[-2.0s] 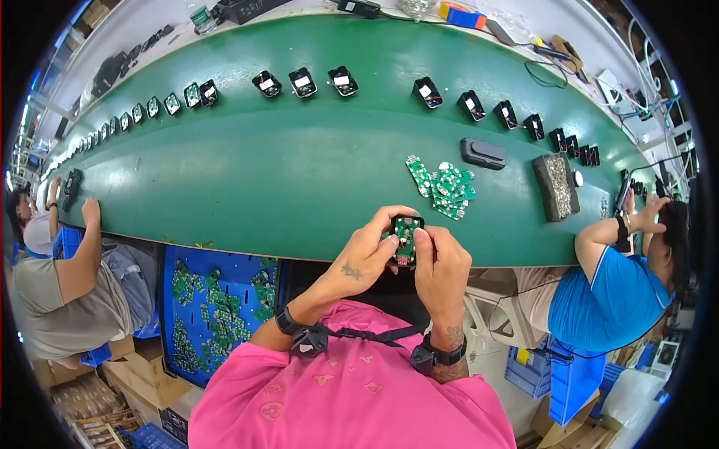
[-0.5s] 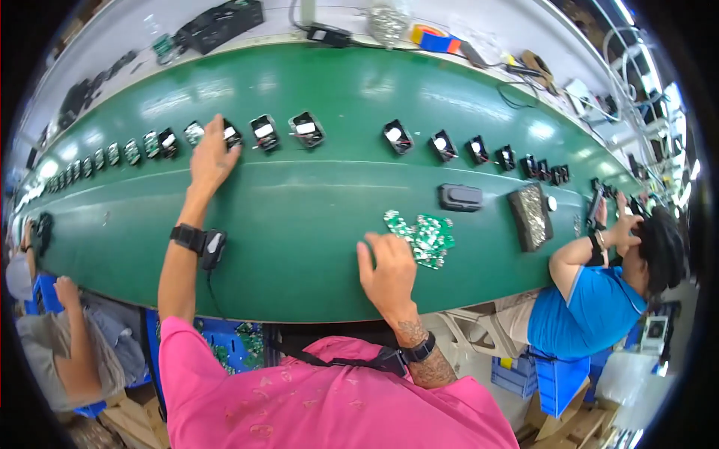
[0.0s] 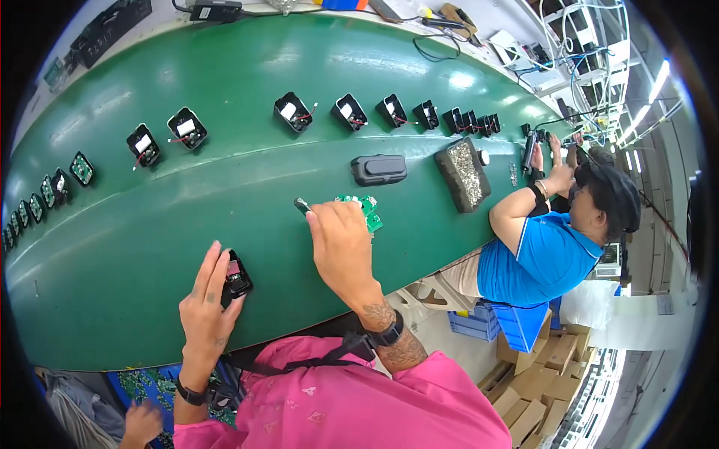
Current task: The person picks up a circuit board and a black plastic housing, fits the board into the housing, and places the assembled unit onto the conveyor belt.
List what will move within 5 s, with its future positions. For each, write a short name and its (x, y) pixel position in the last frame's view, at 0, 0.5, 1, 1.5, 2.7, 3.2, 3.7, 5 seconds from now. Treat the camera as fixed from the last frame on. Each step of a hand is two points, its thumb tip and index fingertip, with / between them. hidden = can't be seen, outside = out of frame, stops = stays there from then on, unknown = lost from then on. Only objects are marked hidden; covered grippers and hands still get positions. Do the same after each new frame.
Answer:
black plastic housing: (234, 276) (237, 266) (243, 265) (247, 255) (265, 269) (276, 276) (265, 282) (274, 285)
green circuit board: (306, 209) (272, 291) (273, 242) (254, 262) (260, 274) (268, 289) (257, 297) (289, 294)
left hand: (238, 302)/(223, 252) (266, 298)/(266, 279) (249, 273)/(239, 263) (250, 271)/(246, 267) (265, 279)/(248, 244) (278, 289)/(261, 255) (261, 295)/(249, 261) (275, 309)/(271, 281)
right hand: (309, 222)/(313, 217) (285, 278)/(273, 288) (288, 241)/(285, 236) (267, 257)/(268, 251) (267, 279)/(269, 270) (282, 282)/(281, 274) (274, 289)/(273, 280) (300, 302)/(301, 301)

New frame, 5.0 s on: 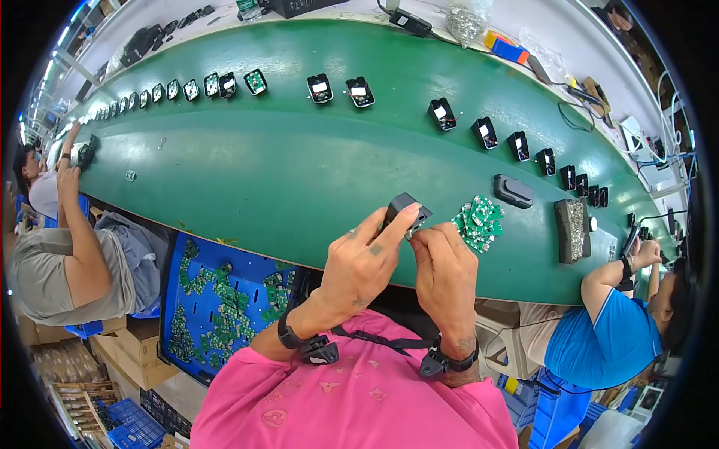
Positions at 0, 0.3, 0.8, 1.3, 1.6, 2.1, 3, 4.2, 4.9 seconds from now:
black plastic housing: (406, 214) (408, 218) (414, 214) (391, 221) (400, 219) (405, 232) (439, 242) (445, 249) (417, 222)
green circuit board: (413, 228) (418, 229) (419, 225) (402, 229) (409, 228) (415, 244) (444, 243) (448, 249) (418, 219)
left hand: (392, 241)/(408, 205) (395, 241)/(413, 208) (399, 243)/(407, 205) (386, 244)/(379, 202) (390, 236)/(384, 194) (389, 236)/(396, 203) (412, 244)/(422, 218) (417, 250)/(426, 222) (401, 217)/(409, 222)
right hand: (416, 242)/(419, 240) (414, 242)/(415, 240) (434, 243)/(431, 237) (397, 241)/(404, 240) (405, 234)/(401, 235) (413, 236)/(416, 243) (432, 240)/(439, 249) (437, 254)/(441, 219) (420, 217)/(412, 205)

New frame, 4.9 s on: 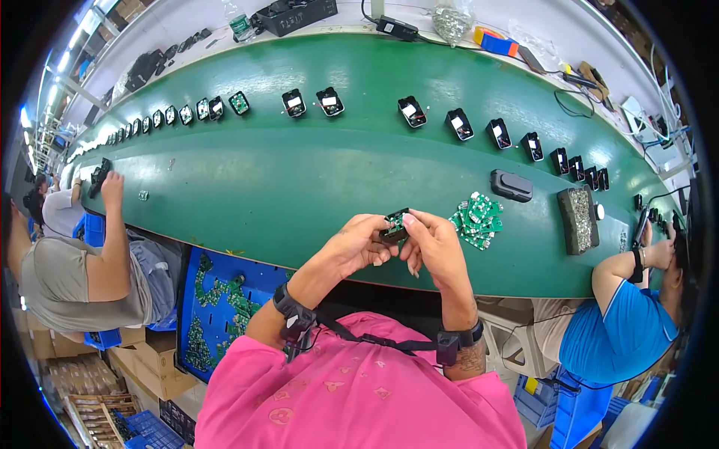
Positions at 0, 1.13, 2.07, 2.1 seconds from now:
black plastic housing: (395, 226) (265, 100) stops
green circuit board: (395, 222) (265, 100) stops
black plastic housing: (293, 103) (294, 105) (380, 210) (380, 210)
green circuit board: hidden (477, 209) (388, 259) (386, 258)
left hand: (388, 222)/(398, 227) (293, 119)/(285, 90) (378, 271)/(380, 266) (374, 269)/(377, 265)
right hand: (405, 220)/(399, 209) (477, 212)/(494, 208) (397, 262)/(403, 241) (396, 260)/(401, 243)

